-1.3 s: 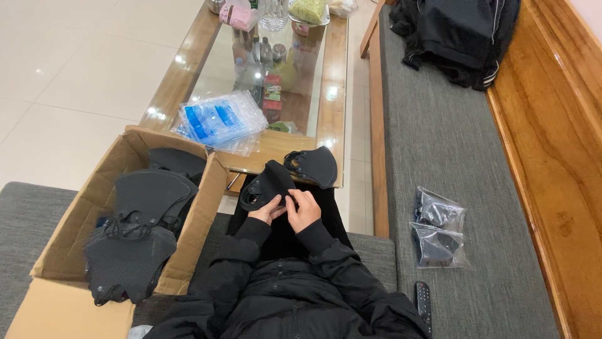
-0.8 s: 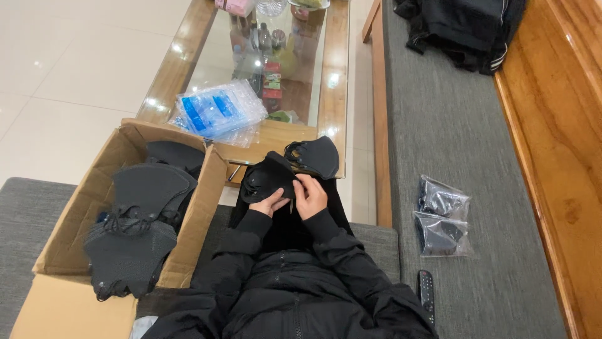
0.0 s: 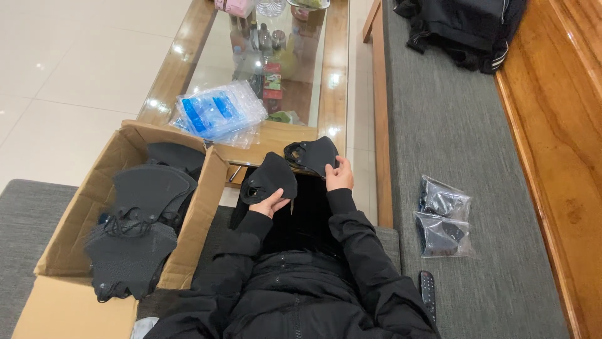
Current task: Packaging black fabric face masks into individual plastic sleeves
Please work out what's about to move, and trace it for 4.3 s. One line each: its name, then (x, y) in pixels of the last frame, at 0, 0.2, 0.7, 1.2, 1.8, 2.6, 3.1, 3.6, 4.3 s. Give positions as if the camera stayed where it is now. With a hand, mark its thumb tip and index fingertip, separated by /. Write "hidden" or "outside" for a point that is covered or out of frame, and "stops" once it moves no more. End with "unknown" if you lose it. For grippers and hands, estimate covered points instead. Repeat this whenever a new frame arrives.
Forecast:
black fabric face mask: (273, 178) (273, 178) (273, 178) (274, 179) (273, 177) (274, 175) (276, 173) (292, 164) (312, 154)
right hand: (329, 165)/(337, 159) (329, 167)/(335, 159) (322, 168)/(328, 160) (290, 186)/(296, 168) (291, 186)/(295, 166) (289, 187)/(291, 182) (288, 188)/(290, 184) (307, 172)/(308, 168) (327, 164)/(335, 156)

